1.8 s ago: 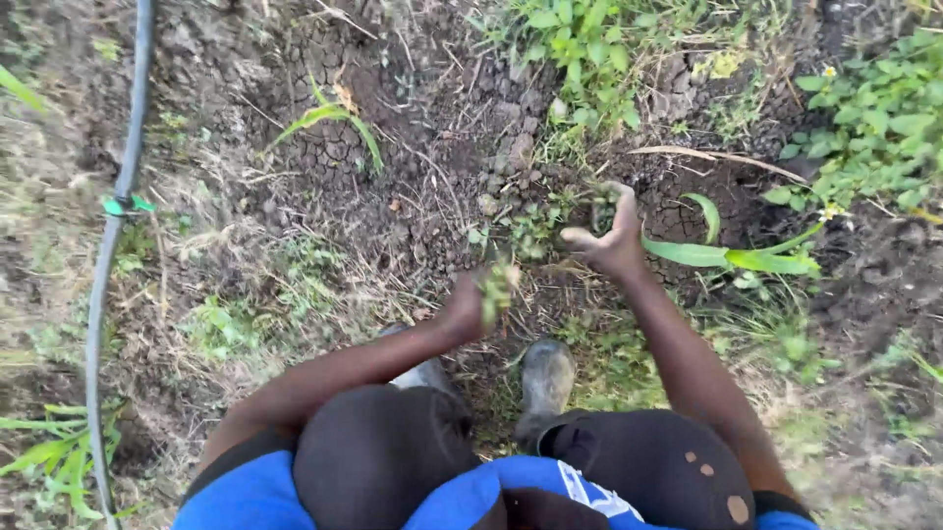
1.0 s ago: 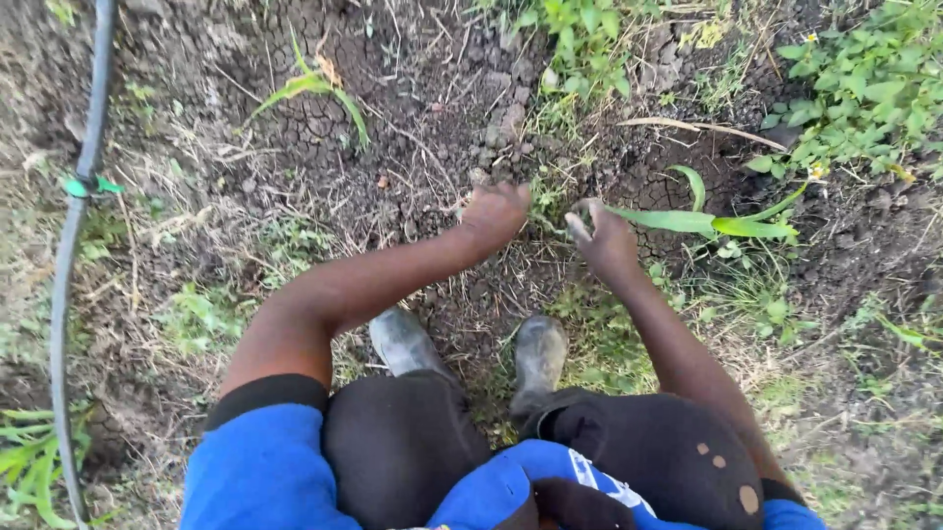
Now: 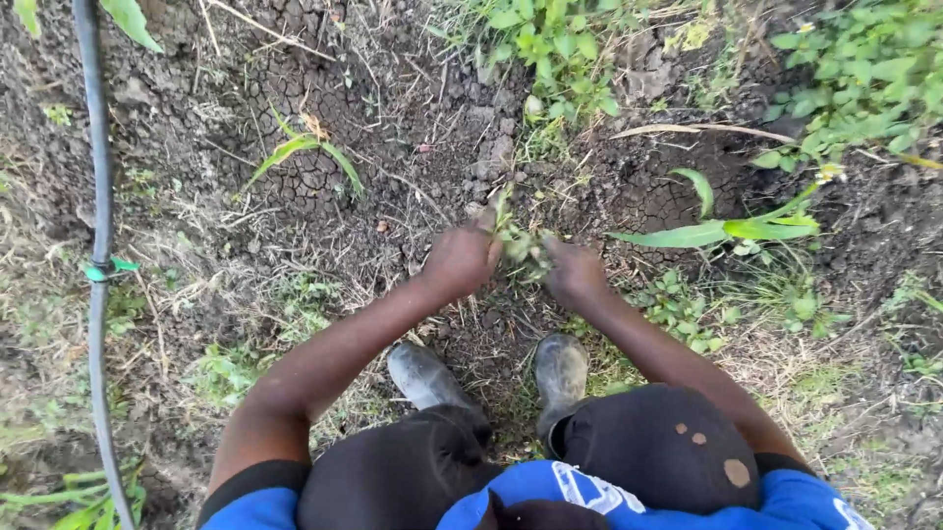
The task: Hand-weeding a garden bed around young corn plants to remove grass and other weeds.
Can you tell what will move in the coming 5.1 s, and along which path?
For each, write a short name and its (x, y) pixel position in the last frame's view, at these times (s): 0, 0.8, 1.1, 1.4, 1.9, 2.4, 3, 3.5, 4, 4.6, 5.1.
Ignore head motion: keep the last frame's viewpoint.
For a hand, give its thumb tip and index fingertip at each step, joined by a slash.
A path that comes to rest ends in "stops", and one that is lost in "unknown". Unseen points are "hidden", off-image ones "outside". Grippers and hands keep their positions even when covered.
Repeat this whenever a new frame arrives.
small bunch of weed sprigs: (504, 224) (526, 220) (543, 199) (557, 196) (548, 202) (561, 185) (538, 287) (490, 251) (479, 254) (486, 254) (491, 248)
bunch of broad-leaved weeds: (533, 256) (544, 289) (549, 246) (529, 337) (599, 238) (602, 209) (593, 254) (572, 202) (555, 160) (568, 130) (564, 58)
left hand: (511, 244)/(490, 258) (509, 223)/(517, 208) (522, 214)/(521, 199) (553, 221)/(535, 193) (526, 208)/(514, 211) (552, 201)/(543, 179) (516, 274)/(519, 269) (476, 274)/(479, 256) (474, 270)/(471, 252) (484, 273)/(478, 244) (485, 261)/(479, 243)
right hand: (555, 267)/(544, 245) (546, 317)/(545, 291) (550, 252)/(568, 237) (512, 301)/(516, 321) (589, 241)/(580, 212) (588, 185)/(587, 214) (570, 264)/(590, 259) (552, 210)/(564, 186) (554, 150)/(572, 153) (560, 149)/(598, 106) (567, 75)/(569, 54)

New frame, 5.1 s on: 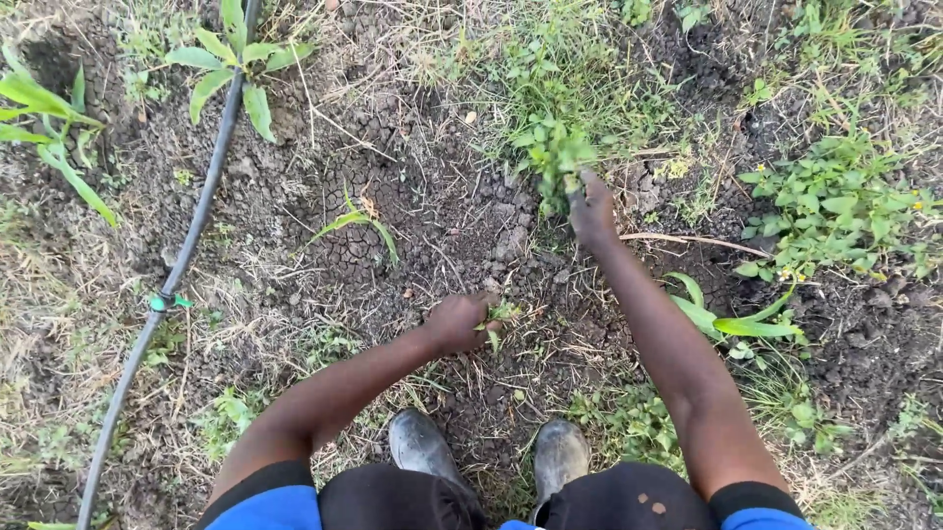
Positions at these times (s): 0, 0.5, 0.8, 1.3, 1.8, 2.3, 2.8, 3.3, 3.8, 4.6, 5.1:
small bunch of weed sprigs: (498, 318) (491, 340) (494, 345) (494, 342) (500, 335) (498, 339) stops
bunch of broad-leaved weeds: (560, 162) (568, 184) (590, 232) (628, 177) (534, 121) (530, 135) (554, 134) (595, 197) (543, 164) (533, 219) (575, 239)
left hand: (492, 328)/(488, 313) (491, 339)/(500, 316) (488, 342)/(489, 327) (497, 340)/(490, 323) (503, 342)/(499, 320) (502, 342)/(500, 321) (501, 337)/(502, 311) (497, 327)/(492, 320) (498, 347)/(498, 321) stops
right hand: (567, 185)/(569, 171) (580, 190)/(590, 186) (590, 215)/(596, 213) (585, 185)/(615, 169) (532, 124)/(536, 107) (515, 144)/(528, 128) (566, 108)/(582, 124) (562, 217)/(578, 234) (530, 181)/(534, 173) (542, 237)/(539, 220) (584, 257)/(582, 245)

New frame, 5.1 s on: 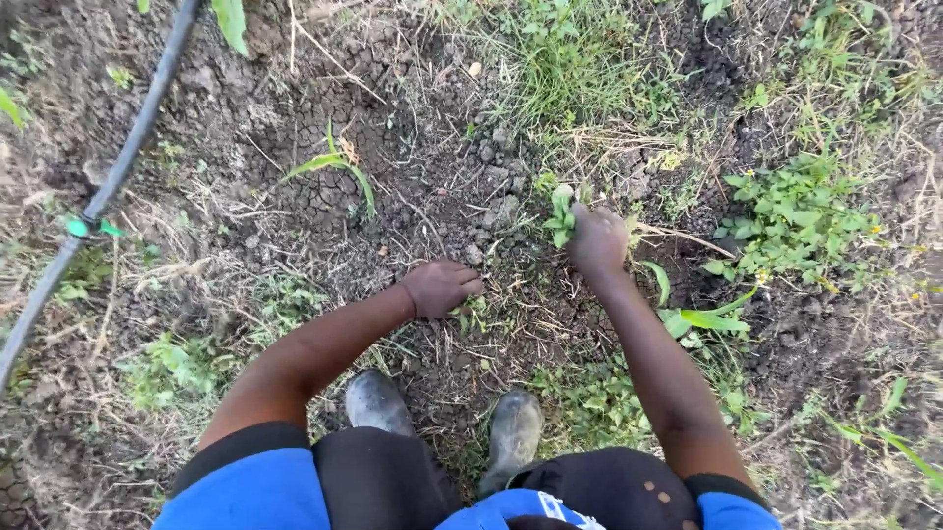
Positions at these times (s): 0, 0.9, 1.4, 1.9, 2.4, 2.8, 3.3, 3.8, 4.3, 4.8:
small bunch of weed sprigs: (471, 311) (481, 306) (416, 279) hidden hidden hidden hidden hidden hidden hidden
bunch of broad-leaved weeds: (561, 216) (570, 198) (507, 259) (274, 325) stops
tuft of grass and thin weeds: (563, 47) (563, 47) (563, 47) (563, 47) (563, 47) (563, 47) (553, 9) (550, 15) (579, 16) (539, 117)
left hand: (476, 311)/(476, 288) (485, 308)/(486, 285) (421, 287)/(425, 285) (212, 340)/(156, 356) (441, 294)/(446, 256) (491, 309)/(514, 262) (499, 289)/(517, 259) (502, 288)/(516, 260) (499, 285)/(513, 260) (496, 275)/(510, 250)
right hand: (573, 236)/(574, 224) (552, 205)/(562, 222) (447, 306)/(491, 271) (331, 325)/(323, 288) (576, 254)/(588, 234) (575, 148)/(591, 135) (550, 30)/(551, 17) (499, 59)/(560, 7) (591, 16)/(584, 30) (545, 115)/(535, 121)

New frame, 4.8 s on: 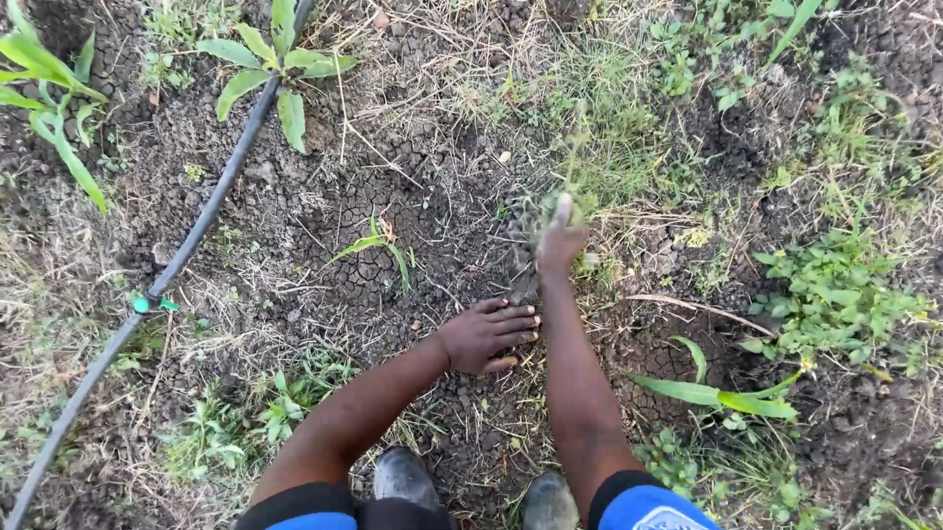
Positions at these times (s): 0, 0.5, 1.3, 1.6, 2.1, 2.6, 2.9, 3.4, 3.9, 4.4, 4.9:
tuft of grass and thin weeds: (560, 203) (558, 175) (545, 239) (567, 180) (563, 196) (545, 200) (581, 181) (586, 189) (551, 214) (549, 223) (531, 194)
right hand: (566, 202)/(556, 207) (587, 161)/(599, 161) (548, 268)/(558, 257) (563, 204)/(583, 191) (561, 214)/(560, 206) (552, 221)/(553, 206) (596, 197)/(614, 174) (607, 215)/(606, 215) (572, 243)/(568, 226) (568, 257)/(572, 256) (538, 214)/(548, 189)

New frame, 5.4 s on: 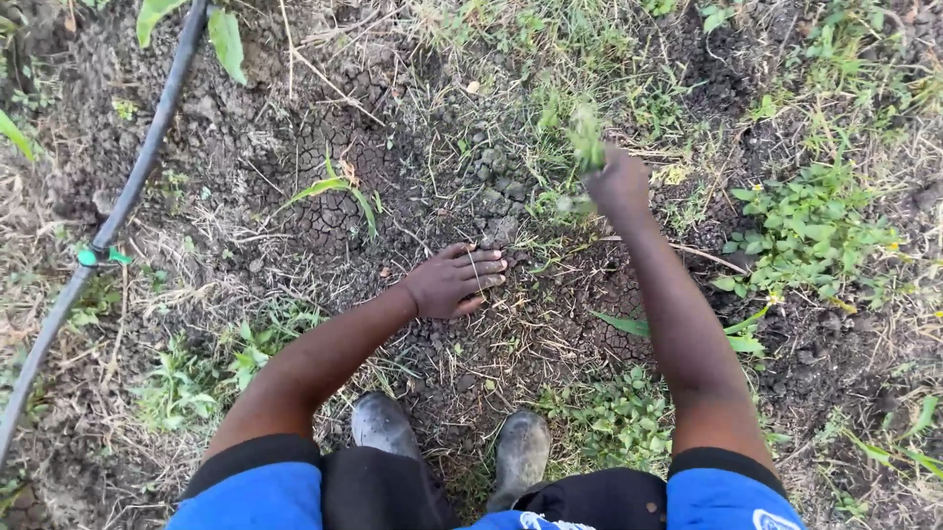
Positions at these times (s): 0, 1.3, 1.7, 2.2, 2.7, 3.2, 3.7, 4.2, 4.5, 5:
tuft of grass and thin weeds: (586, 144) (551, 180) (606, 221) (547, 223) (557, 227) (543, 288) (571, 212) (606, 180) (587, 214) (627, 205)
right hand: (579, 176)/(582, 175) (555, 195)/(557, 185) (621, 234)/(629, 225) (562, 260)/(562, 228) (567, 241)/(567, 240) (551, 328)/(551, 318) (572, 235)/(599, 195) (576, 198)/(580, 204) (569, 235)/(586, 239) (609, 186)/(582, 204)

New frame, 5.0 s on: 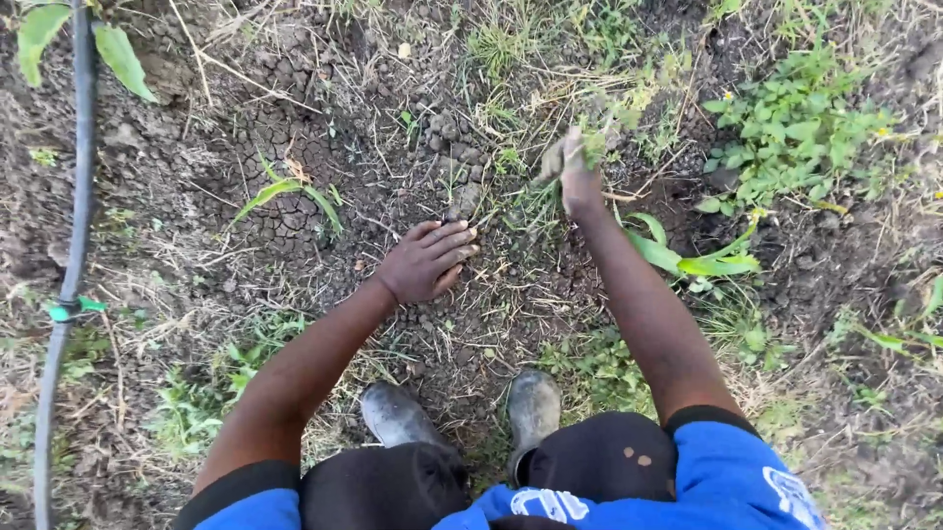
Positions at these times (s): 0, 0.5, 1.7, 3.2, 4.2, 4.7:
tuft of grass and thin weeds: (589, 147) (599, 158) (566, 249) (579, 191) (427, 209) (462, 223)
left hand: (461, 264)/(472, 249) (457, 265)/(468, 250) (472, 277)/(485, 250) (470, 319)/(468, 272) (444, 311)/(451, 275) (449, 312)/(443, 284)
right hand: (568, 129)/(543, 154) (569, 173)/(553, 183) (512, 263)/(513, 293) (561, 209)/(563, 194) (461, 205)/(450, 198) (501, 256)/(487, 241)

